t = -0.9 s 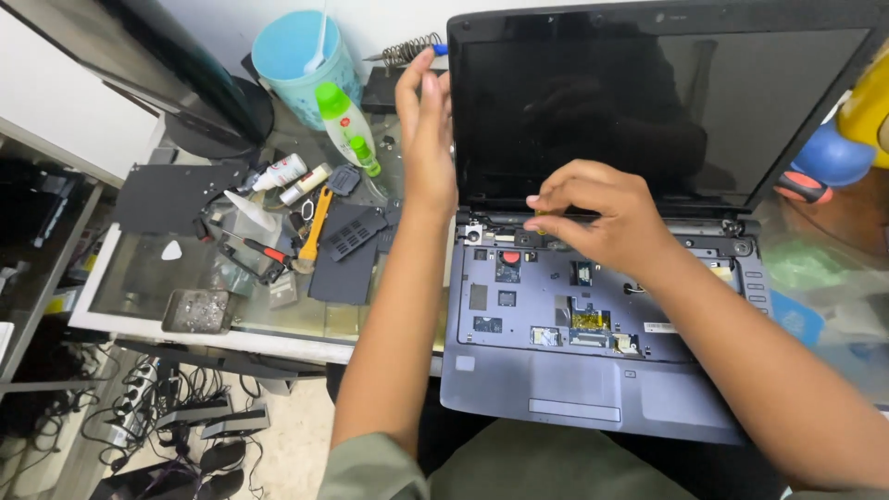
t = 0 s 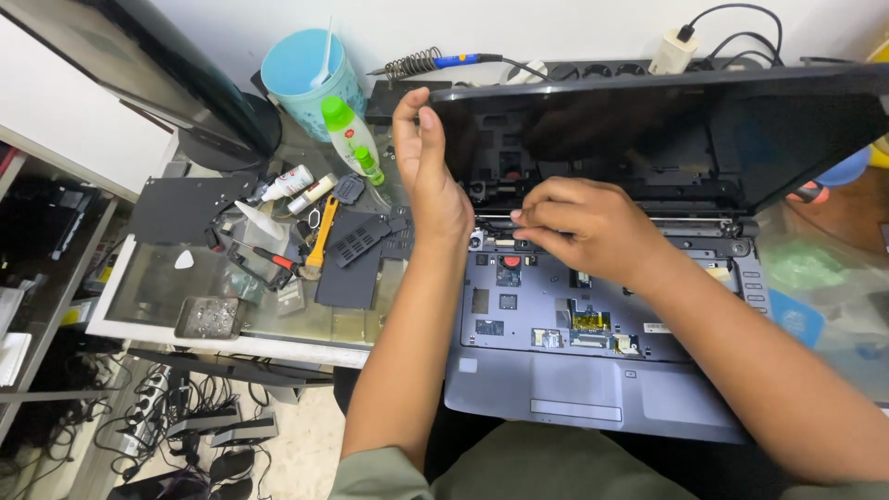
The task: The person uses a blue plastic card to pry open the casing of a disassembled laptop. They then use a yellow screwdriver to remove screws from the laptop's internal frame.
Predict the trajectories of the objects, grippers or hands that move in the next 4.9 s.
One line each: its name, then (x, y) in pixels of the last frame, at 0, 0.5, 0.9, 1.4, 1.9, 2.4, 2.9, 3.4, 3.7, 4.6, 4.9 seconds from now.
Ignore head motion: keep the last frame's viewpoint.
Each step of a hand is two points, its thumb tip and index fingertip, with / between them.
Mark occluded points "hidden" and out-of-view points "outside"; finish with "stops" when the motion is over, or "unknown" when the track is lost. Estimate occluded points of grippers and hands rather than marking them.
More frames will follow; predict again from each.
yellow screwdriver: hidden hidden (541, 231) (548, 229) (541, 224) (535, 220) (551, 225) (547, 224) (560, 214) (576, 212) (576, 213)
left hand: (424, 115)/(427, 97) (413, 133)/(418, 119) (452, 178)/(409, 153) (541, 247)/(539, 212) (550, 247)/(546, 219) (547, 246)/(538, 207) (542, 252)/(540, 215) (545, 249)/(542, 222) (547, 254)/(550, 224) (442, 229)/(455, 191) (393, 191)/(395, 170)
right hand: (515, 232)/(527, 227) (518, 232)/(531, 236) (530, 221)/(527, 219) (549, 216)/(537, 210) (550, 218)/(574, 208) (540, 239)/(530, 210) (543, 230)/(540, 205) (547, 230)/(538, 207) (557, 218)/(550, 196) (575, 212)/(579, 195) (571, 215)/(573, 199)

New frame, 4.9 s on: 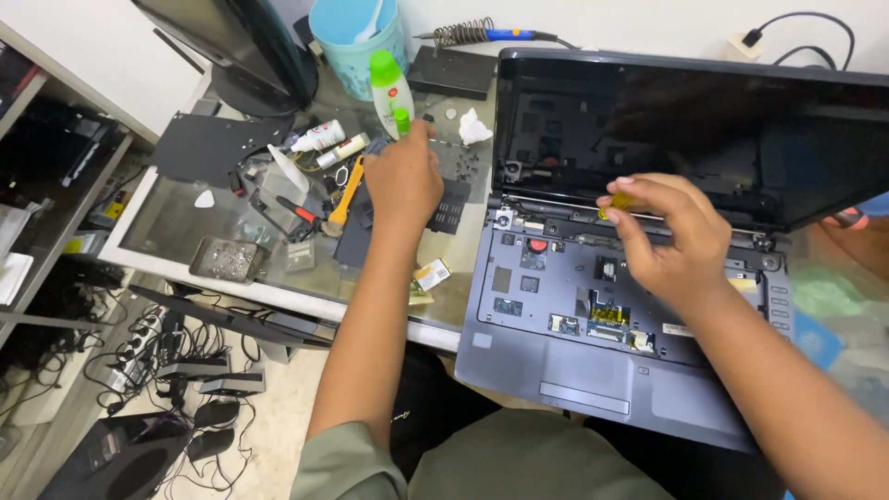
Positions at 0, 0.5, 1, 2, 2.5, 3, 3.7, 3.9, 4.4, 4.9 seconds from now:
gray laptop with keyboard removed: (633, 247) (633, 247) (632, 251) (629, 253) (631, 247) (628, 255) (613, 252) (612, 252) (619, 249) (626, 254)
yellow screwdriver: (620, 203) (821, 222) (819, 436) hidden hidden (848, 497) (820, 484) (828, 488) (825, 358) (796, 313)
left hand: (425, 161)/(430, 139) (443, 199)/(451, 180) (500, 409)/(468, 307) (503, 397)/(475, 319) (508, 396)/(469, 319) (502, 402)/(466, 318) (519, 417)/(482, 311) (525, 412)/(485, 308) (542, 413)/(489, 300) (508, 283)/(479, 248)
right hand: (613, 204)/(619, 188) (801, 244)/(840, 180) (729, 469)/(810, 366) (694, 460)/(717, 376) (693, 458)/(733, 369) (785, 465)/(797, 435) (769, 469)/(786, 429) (766, 468)/(796, 422) (763, 338)/(799, 320) (765, 302)/(799, 308)

